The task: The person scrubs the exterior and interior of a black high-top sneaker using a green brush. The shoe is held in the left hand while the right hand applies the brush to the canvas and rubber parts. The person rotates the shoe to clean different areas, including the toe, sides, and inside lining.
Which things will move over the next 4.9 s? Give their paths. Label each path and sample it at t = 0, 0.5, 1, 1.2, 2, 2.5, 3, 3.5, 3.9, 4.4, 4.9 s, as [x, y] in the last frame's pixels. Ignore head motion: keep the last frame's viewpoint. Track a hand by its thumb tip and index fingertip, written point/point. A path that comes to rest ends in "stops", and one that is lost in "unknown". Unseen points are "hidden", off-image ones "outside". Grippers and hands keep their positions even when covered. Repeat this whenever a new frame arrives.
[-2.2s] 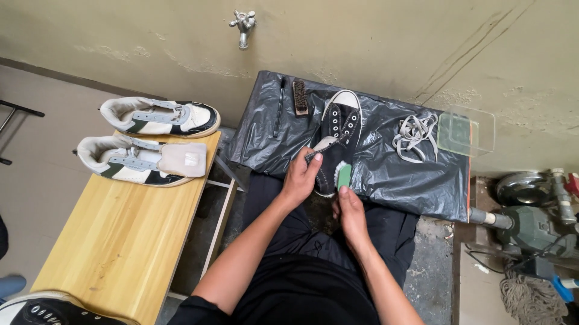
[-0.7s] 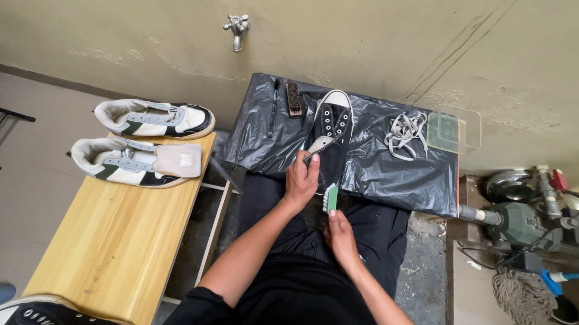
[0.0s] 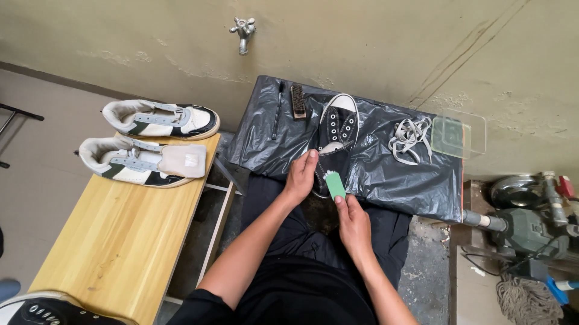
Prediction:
black high-top sneaker: [336, 145] [336, 142] [335, 144] [334, 141] [337, 140] [333, 140] [334, 138] [331, 137] [329, 136] [324, 123] [326, 119]
green scrub brush: [336, 188] [332, 166] [365, 201] [394, 168] [382, 148] [380, 148] [344, 128] [320, 139] [336, 123] [315, 134] [317, 145]
left hand: [312, 153]/[316, 167] [314, 151]/[314, 166] [323, 158]/[326, 159] [326, 164]/[320, 150] [309, 143]/[303, 156] [302, 150]/[302, 161] [325, 162]/[312, 136] [311, 162]/[313, 134] [306, 157]/[312, 134] [300, 137]/[308, 129] [323, 155]/[307, 130]
right hand: [340, 200]/[339, 210] [336, 176]/[342, 192] [367, 212]/[362, 217] [394, 179]/[391, 183] [368, 166]/[372, 156] [366, 163]/[370, 159] [349, 126]/[357, 138] [319, 148]/[337, 137] [335, 133]/[350, 126] [314, 141]/[333, 128] [318, 154]/[331, 140]

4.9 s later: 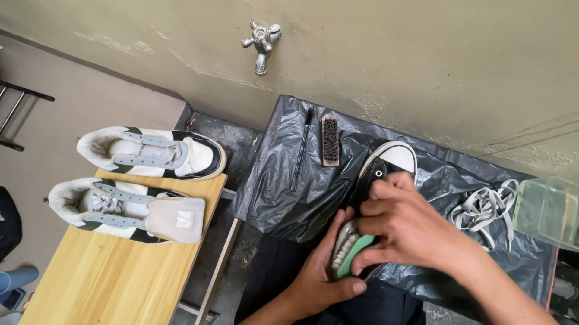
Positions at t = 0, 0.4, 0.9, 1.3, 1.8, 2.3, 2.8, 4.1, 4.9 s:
black high-top sneaker: [371, 209] [372, 219] [376, 209] [380, 220] [376, 219] [372, 220] [374, 219] [371, 223] [379, 223]
green scrub brush: [353, 252] [360, 209] [354, 246] [390, 191] [366, 220] [385, 200] [389, 182] [368, 212] [358, 226]
left hand: [362, 284]/[340, 212] [360, 275]/[356, 217] [364, 279]/[350, 216] [359, 275]/[347, 214] [345, 245]/[359, 213] [332, 244]/[342, 208] [336, 251]/[345, 209] [346, 243]/[363, 195] [350, 238]/[358, 191]
right hand: [354, 277]/[374, 242] [357, 227]/[392, 211] [354, 268]/[367, 233] [385, 209]/[416, 198] [367, 237]/[379, 222] [383, 218]/[399, 203] [386, 197]/[407, 188] [369, 229]/[391, 208] [359, 245]/[376, 222]

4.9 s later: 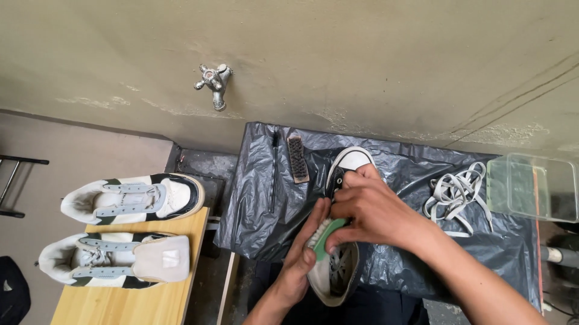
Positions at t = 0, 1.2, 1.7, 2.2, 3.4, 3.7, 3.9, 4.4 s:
black high-top sneaker: [339, 230] [347, 224] [341, 231] [339, 227] [345, 229] [345, 229] [345, 229] [357, 231]
green scrub brush: [327, 236] [346, 182] [325, 230] [336, 207] [542, 177] [532, 177] [540, 180] [575, 184]
left hand: [310, 250]/[321, 202] [324, 271]/[328, 217] [321, 276]/[320, 227] [321, 264]/[311, 219] [317, 273]/[321, 257] [340, 253]/[335, 244] [334, 234]/[328, 217] [398, 261]/[357, 223]
right hand: [328, 254]/[344, 229] [346, 195]/[367, 176] [325, 245]/[343, 230] [336, 221]/[344, 208] [566, 182]/[569, 190] [557, 181]/[557, 187] [561, 188]/[564, 193] outside

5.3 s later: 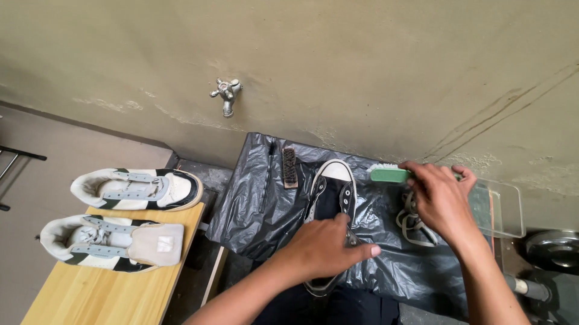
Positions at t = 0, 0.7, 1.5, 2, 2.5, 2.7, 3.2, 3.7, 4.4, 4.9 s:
green scrub brush: [391, 174] [345, 198] [336, 220] [347, 179] [343, 188] [348, 181] [336, 190] [326, 220] [323, 229] [336, 196]
left hand: [380, 248]/[345, 236] [381, 280]/[372, 223] [382, 288]/[371, 232] [378, 290]/[372, 231] [376, 289]/[371, 230] [378, 290]/[372, 231] [380, 292]/[374, 232] [386, 297]/[375, 232] [384, 299]/[370, 243] [382, 293]/[374, 233]
right hand: [411, 182]/[400, 169] [345, 198]/[351, 189] [336, 215]/[343, 210] [358, 169]/[362, 173] [353, 179]/[353, 176] [356, 172]/[364, 171] [339, 186]/[349, 182] [328, 222]/[339, 212] [323, 233]/[334, 221] [337, 197]/[352, 191]

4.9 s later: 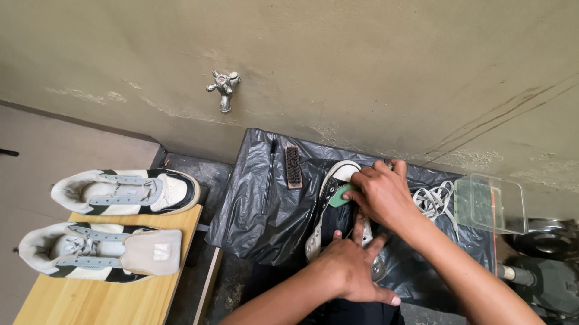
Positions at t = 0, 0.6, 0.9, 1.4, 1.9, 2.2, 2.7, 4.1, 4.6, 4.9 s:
green scrub brush: [341, 195] [352, 182] [345, 215] [349, 188] [339, 214] [346, 184] [331, 213] [330, 225] [341, 212] [339, 208]
right hand: [343, 197]/[358, 190] [357, 174]/[369, 171] [348, 215]/[356, 205] [358, 172]/[359, 174] [343, 210]/[354, 201] [351, 178]/[362, 171] [334, 213]/[349, 205] [330, 226]/[347, 217] [342, 215]/[361, 207] [342, 205]/[358, 197]

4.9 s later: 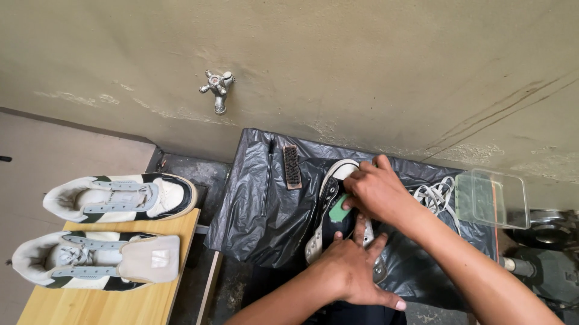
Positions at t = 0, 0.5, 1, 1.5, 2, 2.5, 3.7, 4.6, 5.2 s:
black high-top sneaker: [338, 224] [341, 222] [343, 221] [344, 221] [342, 222] [343, 219] [347, 215] [347, 215] [352, 220]
green scrub brush: [340, 209] [350, 190] [354, 179] [345, 186] [340, 209] [347, 178] [354, 174] [360, 151] [383, 152]
left hand: [406, 306]/[385, 233] [407, 306]/[387, 235] [409, 310]/[386, 235] [412, 309]/[388, 234] [409, 305]/[385, 235] [407, 303]/[386, 230] [413, 300]/[389, 228] [416, 301]/[390, 230] [411, 286]/[394, 236]
right hand: [343, 205]/[359, 197] [352, 193]/[366, 182] [358, 168]/[372, 168] [347, 178]/[359, 173] [342, 211]/[352, 198] [348, 180]/[360, 164] [356, 181]/[366, 171] [359, 155]/[376, 155] [389, 152]/[399, 155]

